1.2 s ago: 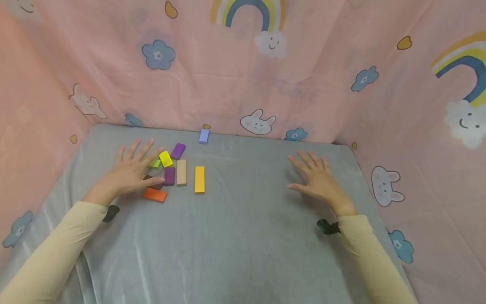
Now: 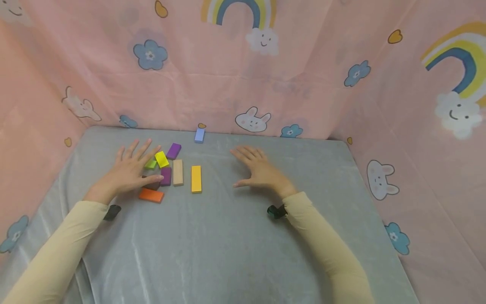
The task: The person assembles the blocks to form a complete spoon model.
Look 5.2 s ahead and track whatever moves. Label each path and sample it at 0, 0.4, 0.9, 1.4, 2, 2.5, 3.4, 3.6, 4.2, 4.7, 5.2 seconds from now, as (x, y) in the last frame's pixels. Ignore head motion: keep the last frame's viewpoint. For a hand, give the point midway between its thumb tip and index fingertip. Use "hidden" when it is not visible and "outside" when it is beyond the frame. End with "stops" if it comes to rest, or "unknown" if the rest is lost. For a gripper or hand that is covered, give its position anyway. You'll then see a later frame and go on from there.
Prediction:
long golden-yellow block: (196, 179) (196, 179) (196, 179) (196, 179) (196, 179) (197, 179) (227, 169) (237, 167) (258, 172) (260, 181) (256, 187)
left hand: (170, 162) (172, 160) (177, 153) unknown
right hand: (240, 168) (224, 174) unknown

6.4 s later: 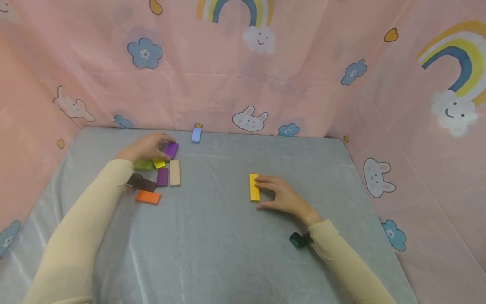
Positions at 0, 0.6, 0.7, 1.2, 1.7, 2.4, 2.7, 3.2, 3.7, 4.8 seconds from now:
bright purple block: (172, 150) (185, 150) (188, 149) (208, 157) (225, 160) (246, 164) (250, 166) stops
left hand: (182, 151) (195, 150) (198, 151) (218, 158) (234, 161) (255, 164) (259, 166) (262, 167) (264, 170) (259, 168)

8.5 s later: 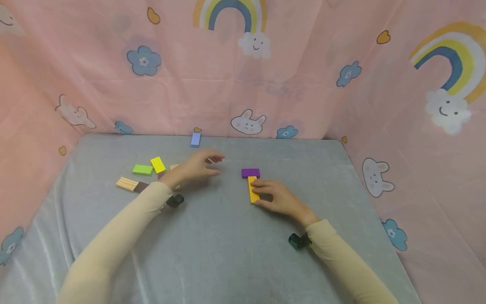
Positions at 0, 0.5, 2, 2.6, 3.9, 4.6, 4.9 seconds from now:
plain light wooden block: (174, 168) (174, 168) (175, 177) (176, 175) (219, 157) (247, 157) (249, 160)
left hand: (230, 165) (191, 163) (186, 184) (180, 183) (216, 161) (243, 157) (246, 160)

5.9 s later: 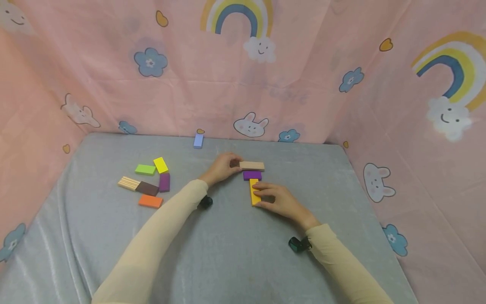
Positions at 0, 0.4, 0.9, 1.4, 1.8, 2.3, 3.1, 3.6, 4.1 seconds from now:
left hand: (249, 165) (249, 165) (249, 166) (249, 168) (249, 168) (243, 164) (208, 141) stops

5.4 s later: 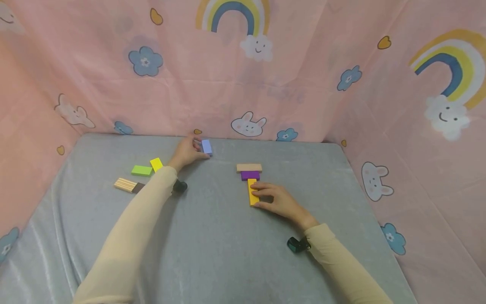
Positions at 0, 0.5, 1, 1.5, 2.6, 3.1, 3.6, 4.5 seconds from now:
light blue block: (207, 147) (217, 156) (235, 178) (251, 208) (256, 216) stops
left hand: (212, 149) (224, 158) (240, 181) (256, 209) (262, 218) stops

